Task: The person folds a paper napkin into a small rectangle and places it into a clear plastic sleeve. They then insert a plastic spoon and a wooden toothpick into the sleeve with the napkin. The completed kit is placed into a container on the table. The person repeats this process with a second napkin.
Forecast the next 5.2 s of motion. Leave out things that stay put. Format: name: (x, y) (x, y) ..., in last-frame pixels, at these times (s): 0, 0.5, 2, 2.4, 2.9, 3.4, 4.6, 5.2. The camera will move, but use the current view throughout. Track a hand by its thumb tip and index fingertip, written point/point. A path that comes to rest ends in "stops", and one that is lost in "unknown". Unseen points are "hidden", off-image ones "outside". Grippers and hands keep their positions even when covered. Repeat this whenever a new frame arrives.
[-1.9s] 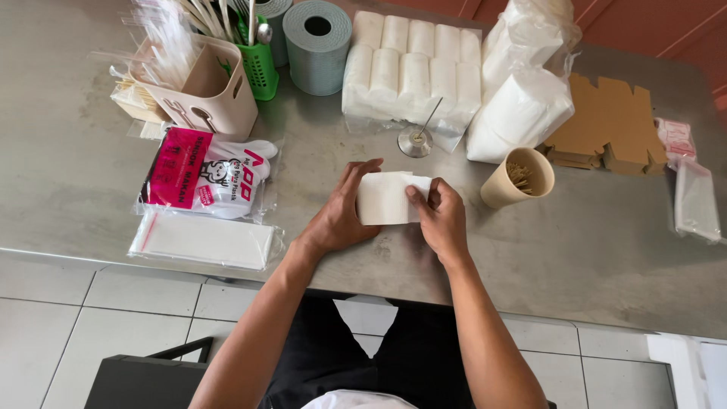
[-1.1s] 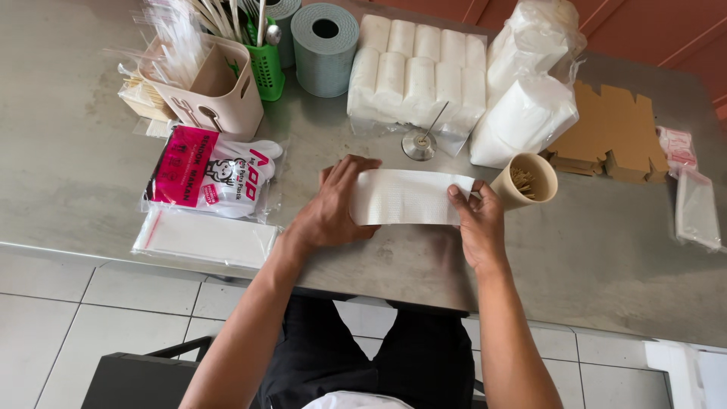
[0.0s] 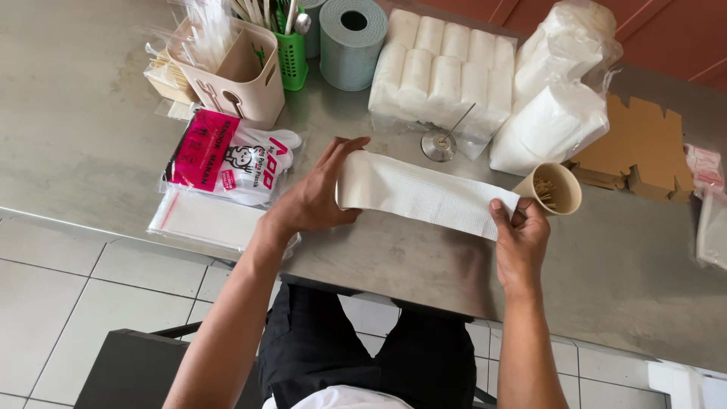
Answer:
flattened white tissue roll: (354, 181) (366, 196) (369, 218) (368, 220) (375, 223) (369, 226) stops
white paper napkin sheet: (454, 203) (438, 216) (408, 228) (412, 229) (411, 229) (421, 233) (425, 241) (427, 241)
left hand: (356, 215)/(368, 140) (350, 225)/(396, 179) (394, 189)/(388, 193) (391, 185)/(387, 195) (386, 184)/(390, 196) (397, 203)/(394, 198) (394, 238)/(398, 213) (391, 232)/(403, 208)
right hand: (501, 203)/(508, 207) (472, 215)/(495, 196) (397, 194)/(401, 204) (401, 192)/(404, 205) (399, 193)/(400, 205) (399, 212)/(410, 222) (393, 237)/(413, 242) (394, 230)/(417, 241)

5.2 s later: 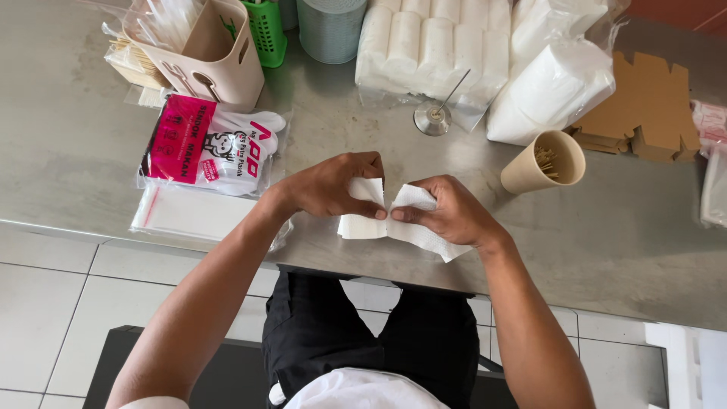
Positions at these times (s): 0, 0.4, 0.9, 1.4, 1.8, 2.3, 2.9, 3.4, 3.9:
flattened white tissue roll: (361, 216) (364, 214) (358, 216) (357, 207) (336, 200) (362, 112) (355, 112) stops
white paper napkin sheet: (423, 224) (423, 224) (420, 224) (433, 224) (437, 227) (438, 228) (437, 208) (456, 204) (441, 222)
left hand: (384, 216)/(396, 189) (387, 234)/(397, 199) (383, 240)/(393, 219) (381, 237)/(387, 165) (330, 215)/(331, 146) (362, 121)/(338, 74) (382, 143)/(370, 115) (451, 221)/(450, 221) (429, 216)/(430, 219)
right hand: (387, 214)/(412, 224) (380, 241)/(398, 224) (387, 240)/(397, 219) (403, 240)/(410, 216) (410, 239)/(414, 216) (407, 237)/(414, 215) (424, 175)/(437, 185) (460, 140)/(467, 154) (507, 182)/(501, 157)

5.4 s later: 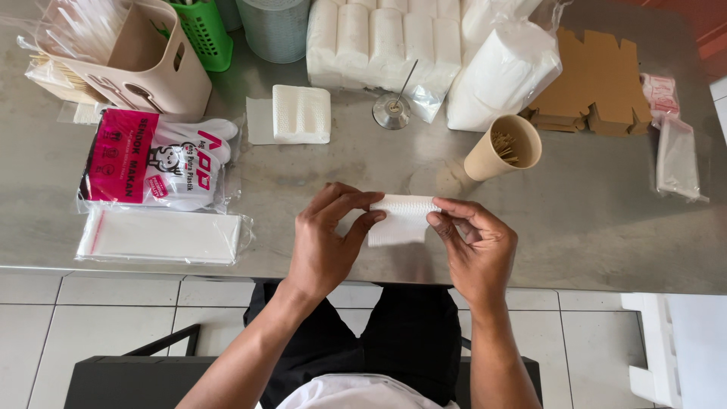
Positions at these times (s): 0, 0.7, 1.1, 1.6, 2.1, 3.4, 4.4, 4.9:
white paper napkin sheet: (401, 218) (401, 229) (396, 242) (396, 241) (398, 236) (393, 217) (389, 227) (383, 219)
left hand: (381, 209)/(381, 193) (382, 212)/(383, 209) (383, 214)/(384, 212) (404, 231)/(402, 210) (387, 205)/(401, 212) (350, 201)/(376, 206) (372, 215)/(386, 218) (362, 210)/(374, 206)
right hand: (427, 214)/(434, 202) (410, 222)/(422, 202) (417, 216)/(417, 207) (414, 222)/(415, 220) (422, 220)/(418, 219) (407, 232)/(417, 235) (405, 230)/(411, 228) (407, 221)/(416, 220)

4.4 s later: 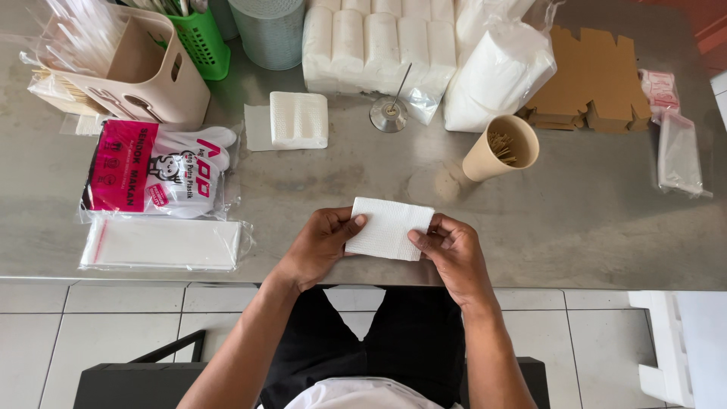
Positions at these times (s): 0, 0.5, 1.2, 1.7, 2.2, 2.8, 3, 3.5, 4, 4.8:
left hand: (370, 216)/(385, 219) (361, 212)/(373, 208) (352, 214)/(363, 205) (349, 217)/(363, 211) (367, 207)/(358, 199) (376, 218)/(376, 208) (373, 217)/(374, 206) (374, 219)/(376, 209) (382, 214)/(371, 204) (360, 195)/(358, 187)
right hand: (404, 231)/(410, 228) (406, 222)/(416, 220) (414, 224)/(412, 213) (418, 224)/(412, 219) (421, 225)/(414, 218) (421, 220)/(412, 214) (432, 204)/(416, 193) (401, 216)/(404, 208) (398, 213)/(400, 208) (408, 211)/(409, 206)

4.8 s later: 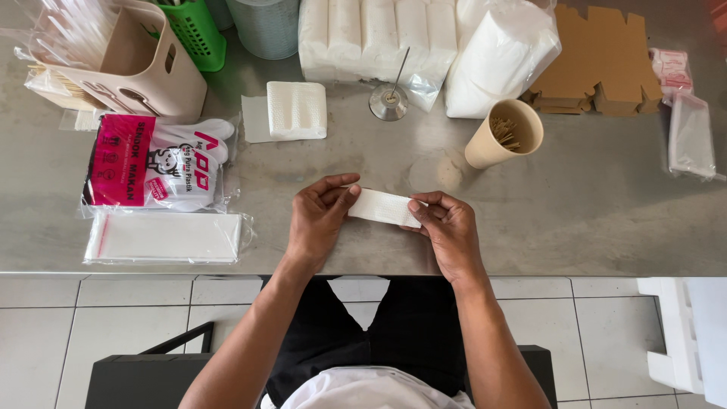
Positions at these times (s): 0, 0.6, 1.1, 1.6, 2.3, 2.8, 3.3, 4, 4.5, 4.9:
white paper napkin sheet: (385, 208) (387, 208) (385, 214) (387, 207) (393, 200) (390, 196) (380, 201) (388, 194) (389, 194) (379, 200)
left hand: (358, 186)/(357, 178) (370, 189)/(377, 198) (364, 199)/(371, 203) (364, 190)/(372, 192) (370, 194)/(371, 185) (362, 195)/(368, 192) (348, 199)/(358, 200) (291, 228)/(296, 225) (284, 243)/(286, 237) (311, 200)/(311, 188)
right hand: (408, 201)/(410, 196) (406, 202)/(408, 196) (381, 207)/(383, 202) (407, 200)/(409, 195) (416, 198)/(421, 193) (416, 190)/(421, 181) (252, 233)/(249, 228) (233, 230)/(242, 226) (229, 225)/(241, 222) (251, 227)/(259, 224)

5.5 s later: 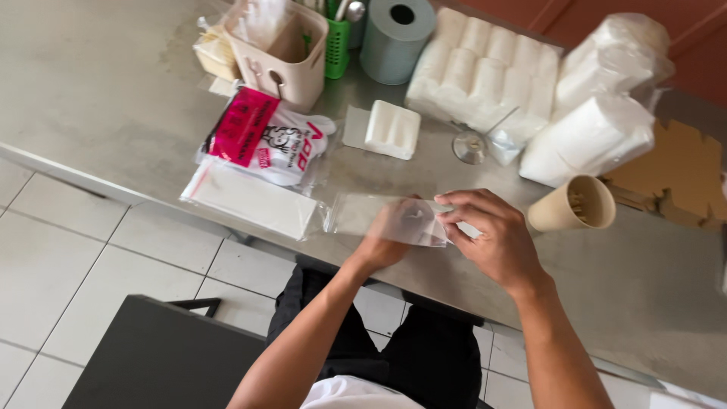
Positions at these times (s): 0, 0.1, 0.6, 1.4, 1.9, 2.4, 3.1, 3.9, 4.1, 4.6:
white paper napkin sheet: (452, 223) (450, 225) (451, 189) (486, 218) (512, 228) (502, 231) (502, 238) (492, 241) (480, 243) (476, 249)
clear plastic sleeve: (389, 219) (415, 217) (428, 232) (449, 236) (448, 176) (434, 196) (426, 216) (415, 225) stops
left hand: (431, 230)/(431, 217) (429, 220)/(440, 214) (418, 187)/(438, 182) (456, 209)/(480, 207) (441, 193)/(475, 153) (482, 241)/(493, 163) (450, 230)/(456, 201) (441, 224)/(443, 212) stops
right hand: (444, 219)/(443, 225) (464, 227)/(462, 232) (459, 269)/(463, 273) (495, 224)/(481, 228) (519, 231)/(521, 219) (500, 232)/(503, 220) (498, 244)/(504, 244) (496, 237)/(500, 240) (481, 240)/(482, 243) (479, 245)/(485, 242)

